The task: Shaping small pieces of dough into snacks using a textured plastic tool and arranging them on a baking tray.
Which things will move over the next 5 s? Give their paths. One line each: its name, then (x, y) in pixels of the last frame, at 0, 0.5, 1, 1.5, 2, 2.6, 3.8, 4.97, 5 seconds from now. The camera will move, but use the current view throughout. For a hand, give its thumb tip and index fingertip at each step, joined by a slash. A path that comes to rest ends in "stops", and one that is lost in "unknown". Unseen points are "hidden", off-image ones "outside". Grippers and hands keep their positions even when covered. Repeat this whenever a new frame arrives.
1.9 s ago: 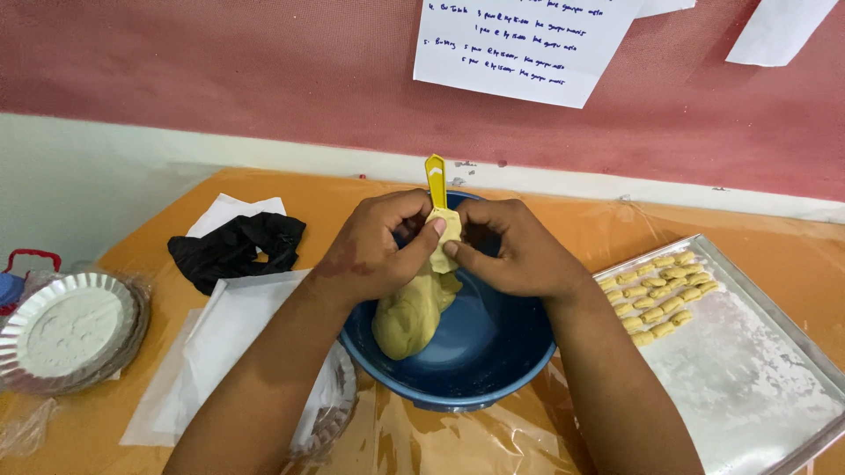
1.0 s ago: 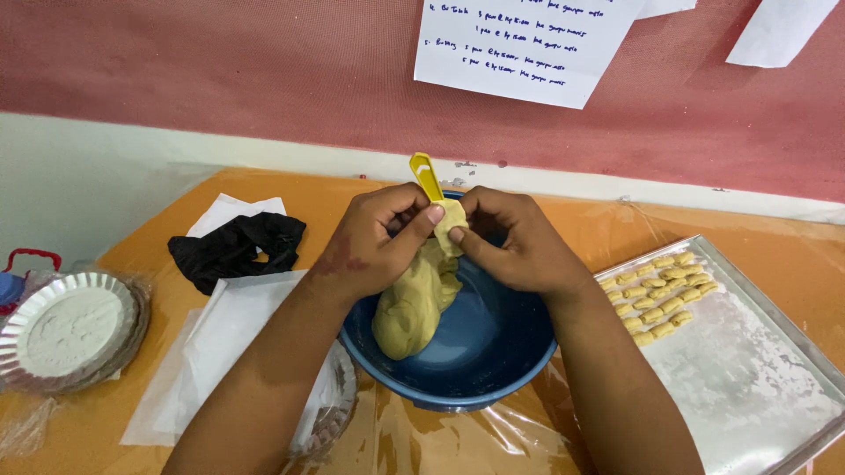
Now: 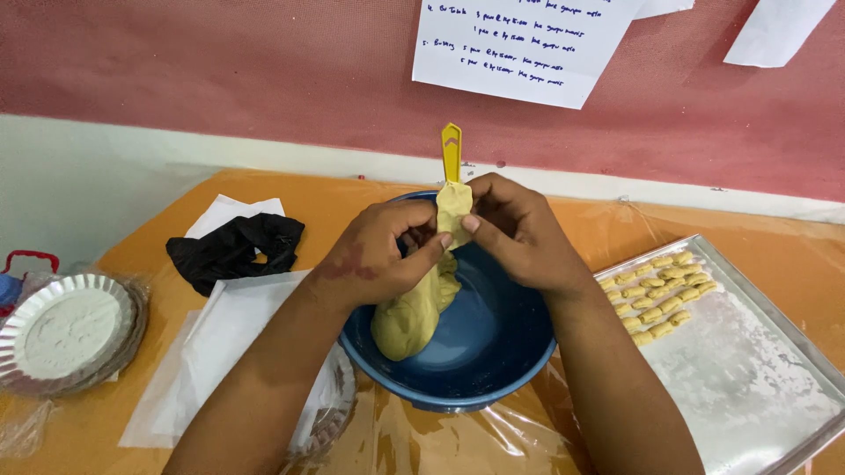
yellow ridged plastic paddle: (453, 178) (447, 208) (445, 218) (428, 187) (446, 222) (452, 229) (459, 235) stops
ridged dough piece: (454, 214) (455, 242) (457, 247) (471, 180) (457, 182) (461, 185) (472, 197) (477, 192) (477, 191)
left hand: (449, 234)/(431, 251) (447, 220)/(442, 207) (444, 210)/(443, 209) (413, 185)/(393, 172) (454, 231)/(447, 223) (450, 254)/(449, 233) (451, 266)/(443, 248) stops
right hand: (460, 211)/(453, 209) (460, 223)/(455, 227) (453, 226)/(449, 230) (466, 201)/(508, 137) (447, 229)/(456, 183) (448, 225)/(464, 205) (454, 220)/(474, 152) (482, 195)/(481, 153) (485, 194)/(482, 152)

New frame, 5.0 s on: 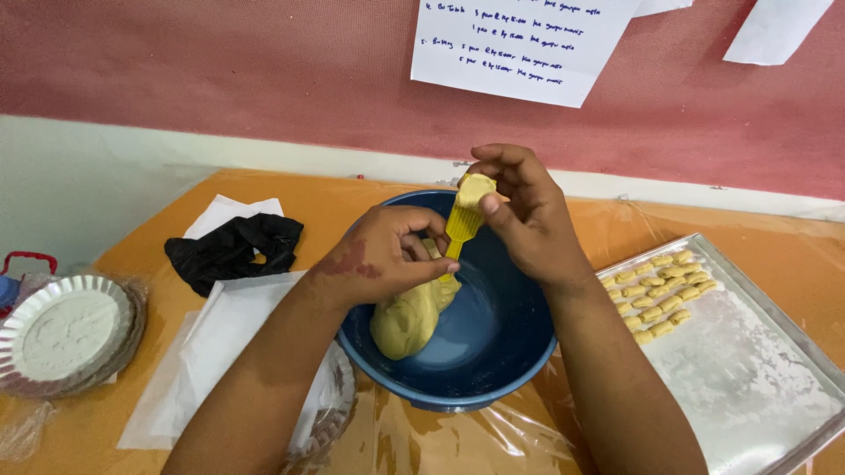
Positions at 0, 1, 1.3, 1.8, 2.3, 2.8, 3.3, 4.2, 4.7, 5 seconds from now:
yellow ridged plastic paddle: (461, 230) (459, 224) (463, 223) (462, 218) stops
ridged dough piece: (475, 190) (482, 179) (482, 172) (507, 163) (821, 98) (758, 289) (735, 307) (717, 308) (719, 310) (704, 291)
right hand: (484, 193)/(481, 152) (478, 186)/(501, 160) (497, 175)/(497, 167) (496, 171)/(509, 150) (783, 101)/(768, 89) (697, 293)/(704, 275) (715, 312)/(712, 300) (708, 316)/(696, 300) (710, 312)/(702, 305) (714, 315)/(705, 298)

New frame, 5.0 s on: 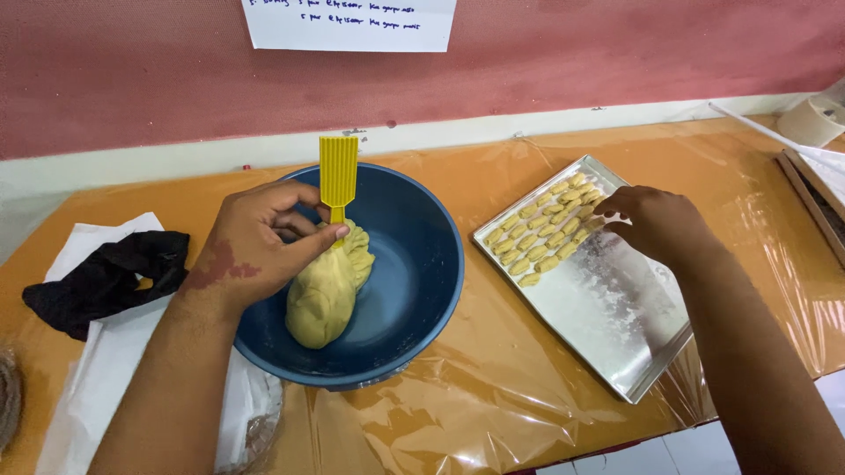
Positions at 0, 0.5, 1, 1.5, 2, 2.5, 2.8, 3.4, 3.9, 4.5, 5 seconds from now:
yellow ridged plastic paddle: (338, 189) (279, 156) (268, 161) (316, 196) (308, 190) (322, 198) (287, 184) (272, 159) (274, 159) (281, 176) (273, 168)
small dough ball: hidden hidden hidden hidden (315, 234) (321, 207) (325, 190) (315, 189) (311, 189) (314, 170) (368, 247)
left hand: (346, 231)/(336, 219) (269, 194)/(281, 168) (278, 186)/(282, 183) (314, 250)/(303, 213) (321, 241)/(307, 213) (319, 245)/(311, 218) (296, 217)/(292, 204) (278, 193)/(272, 178) (280, 184)/(286, 176) (271, 190)/(283, 177) (264, 186)/(267, 171)
right hand: (608, 226)/(599, 213) (490, 203)/(485, 195) (339, 238)/(333, 244) (329, 247)/(312, 231) (324, 240)/(312, 233) (351, 201)/(349, 200) (343, 181)/(320, 175) (336, 178)/(311, 177) (335, 175)/(317, 172) (332, 178)/(316, 159) (383, 250)/(374, 248)

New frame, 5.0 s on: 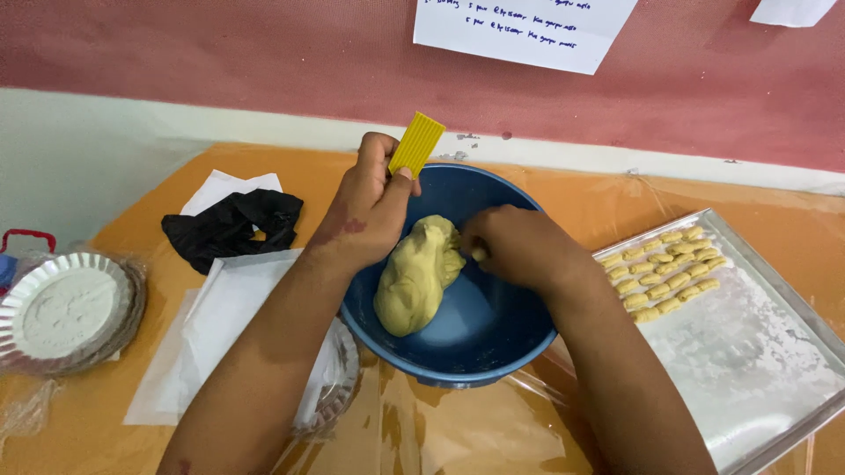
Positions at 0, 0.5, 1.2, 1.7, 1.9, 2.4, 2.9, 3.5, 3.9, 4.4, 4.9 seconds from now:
yellow ridged plastic paddle: (411, 156) (415, 158) (428, 195) (429, 202) (426, 197) (424, 195) (421, 192) (429, 202) (427, 199) (424, 180) (424, 178)
small dough ball: (479, 252) (480, 272) stops
small dough ball: hidden hidden hidden hidden hidden hidden (436, 229) (456, 223) (467, 220) (465, 285) hidden
left hand: (398, 172)/(404, 158) (402, 176)/(405, 165) (423, 235)/(422, 196) (429, 236)/(425, 195) (426, 230)/(420, 187) (425, 232)/(416, 177) (437, 233)/(418, 177) (432, 226)/(433, 221) (425, 221)/(426, 218) (433, 199)/(433, 186) (434, 198)/(431, 188)
right hand: (484, 257)/(475, 253) (481, 226)/(475, 235) (442, 228)/(431, 228) (440, 234)/(433, 229) (448, 228)/(429, 218) (444, 232)/(433, 227) (437, 246)/(415, 215) (460, 205)/(459, 206) (470, 231)/(459, 221) (466, 280)/(474, 292) (481, 297)/(482, 298)

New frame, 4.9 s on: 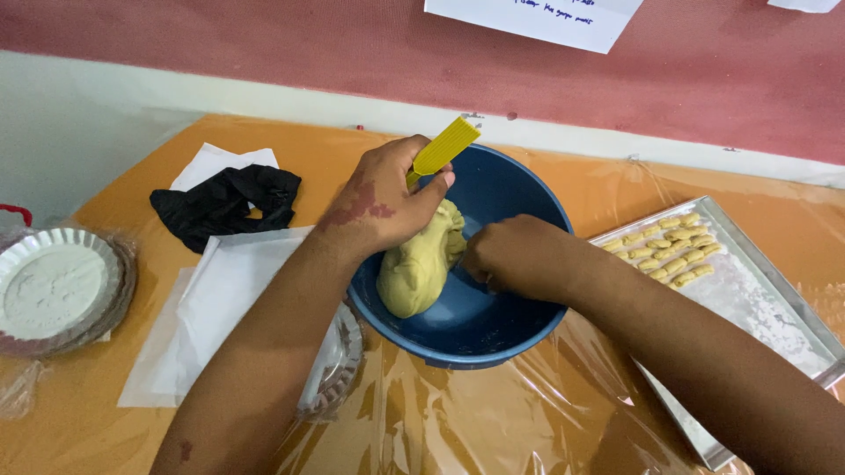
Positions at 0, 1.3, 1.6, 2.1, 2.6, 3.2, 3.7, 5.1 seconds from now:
yellow ridged plastic paddle: (434, 156) (434, 168) (434, 176) (431, 173) (432, 171) (429, 169) (431, 172) (432, 179)
small dough ball: hidden hidden hidden (455, 190) (460, 182) (478, 153) (474, 172) (477, 234)
left hand: (444, 177)/(441, 166) (440, 209)/(434, 165) (443, 211)/(438, 163) (440, 193)/(437, 199) (440, 187)/(444, 198) (432, 187)/(430, 190) (424, 186)/(420, 196) (432, 191)/(427, 191)
right hand: (485, 279)/(486, 280) (448, 209)/(434, 204) (447, 209)/(430, 198) (458, 182)/(442, 183) (454, 192)/(440, 172) (490, 154)/(463, 132) (477, 163)/(466, 164) (479, 224)/(475, 223)

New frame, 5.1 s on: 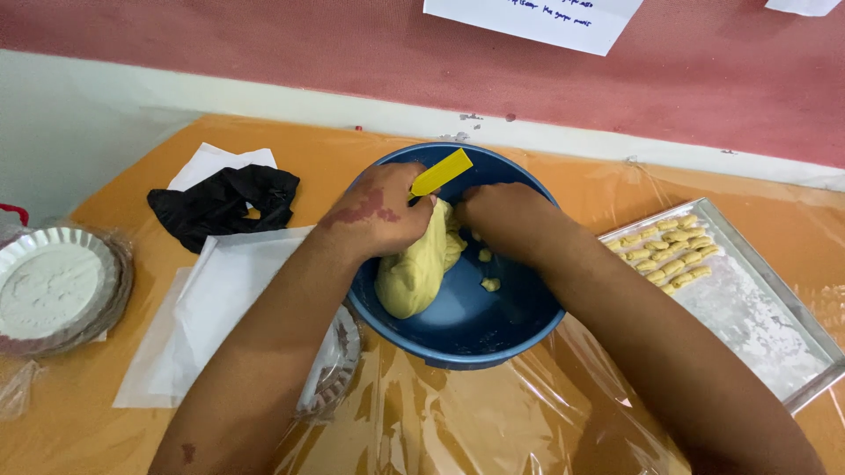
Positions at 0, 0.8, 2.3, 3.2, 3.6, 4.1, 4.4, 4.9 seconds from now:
yellow ridged plastic paddle: (430, 179) (422, 165) (430, 177) (422, 153) (420, 149) (419, 145) (423, 137) (422, 138)
small dough ball: hidden hidden (457, 189) (471, 181) (477, 177) (482, 239) (484, 274) (474, 307)
left hand: (430, 191)/(425, 191) (421, 184)/(415, 164) (437, 205)/(431, 195) (437, 177)/(426, 170) (425, 173)/(423, 160) (426, 166)/(425, 156) (427, 160)/(430, 150) (426, 162)/(430, 150)
right hand: (477, 225)/(473, 223) (472, 219)/(451, 188) (453, 193)/(450, 185) (468, 161)/(467, 167) (453, 191)/(465, 164) (467, 175)/(461, 177) (482, 282)/(472, 285) (473, 286)/(476, 295)

